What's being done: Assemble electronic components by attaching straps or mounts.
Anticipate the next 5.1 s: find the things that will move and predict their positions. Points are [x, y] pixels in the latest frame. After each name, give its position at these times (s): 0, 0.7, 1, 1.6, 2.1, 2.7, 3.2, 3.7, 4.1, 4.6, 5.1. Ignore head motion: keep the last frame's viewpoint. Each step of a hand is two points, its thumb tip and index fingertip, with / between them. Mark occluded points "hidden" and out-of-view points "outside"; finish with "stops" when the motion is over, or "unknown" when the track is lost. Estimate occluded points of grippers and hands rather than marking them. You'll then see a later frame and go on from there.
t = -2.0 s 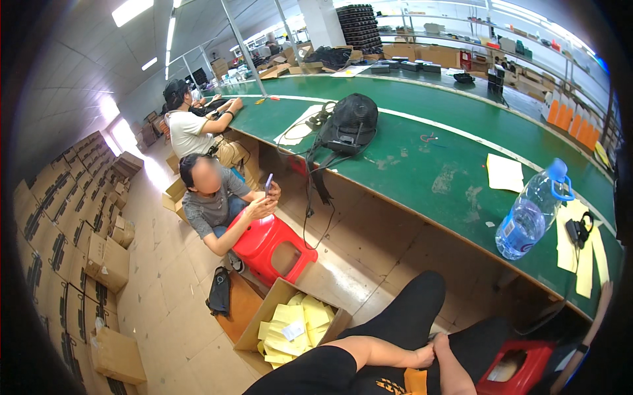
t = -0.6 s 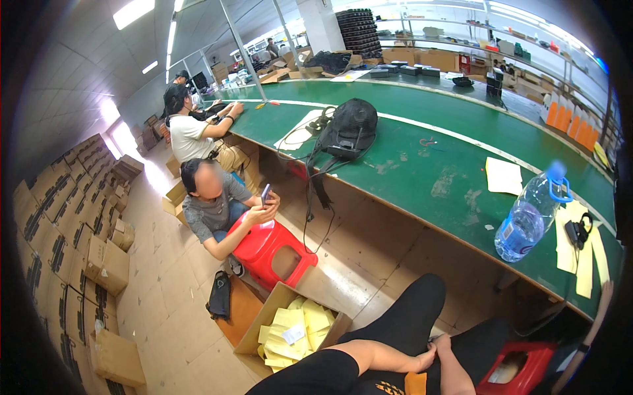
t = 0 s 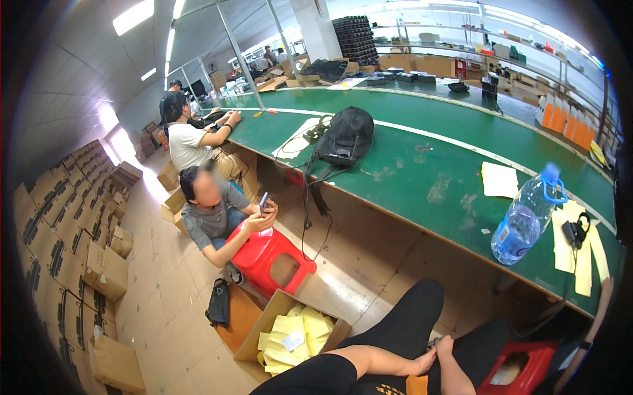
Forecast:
left hand: [426, 365]/[427, 357] [418, 362]/[424, 355] [415, 360]/[420, 353] [419, 356]/[422, 350] [419, 355]/[422, 347] [418, 355]/[424, 349] [420, 356]/[427, 349] [427, 356]/[428, 353] stops
right hand: [435, 340]/[439, 343] [425, 343]/[427, 343] [426, 341]/[427, 340] [428, 337]/[426, 337] [432, 326]/[432, 329] [433, 329]/[432, 333] [435, 329]/[433, 333] [435, 332]/[432, 336] [433, 336]/[430, 340] stops

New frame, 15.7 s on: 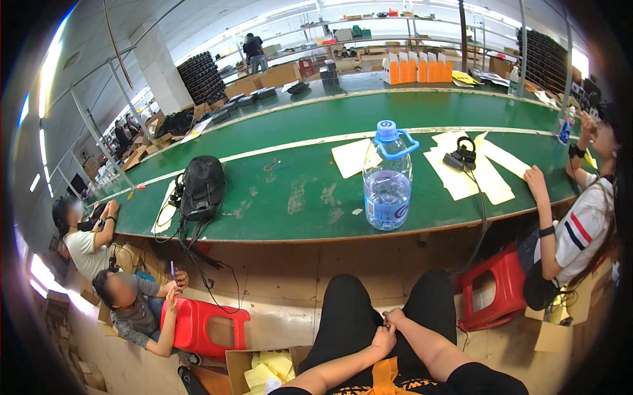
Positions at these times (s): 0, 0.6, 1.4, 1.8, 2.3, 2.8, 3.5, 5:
right hand: [383, 313]/[385, 321] [388, 312]/[386, 317] [387, 313]/[385, 317] [388, 313]/[387, 317] [389, 313]/[389, 317] [390, 311]/[390, 314] [394, 323]/[393, 325] [379, 317]/[377, 318]

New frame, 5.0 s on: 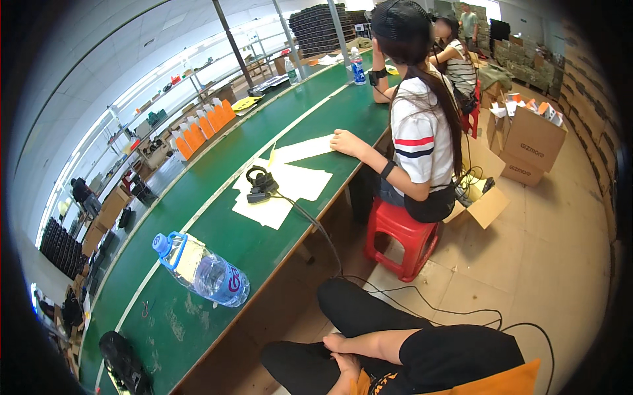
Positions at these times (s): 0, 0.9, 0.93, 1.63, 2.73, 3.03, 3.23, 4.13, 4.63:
right hand: [329, 344]/[330, 345] [331, 342]/[334, 338] [330, 340]/[333, 337] [336, 339]/[339, 335] stops

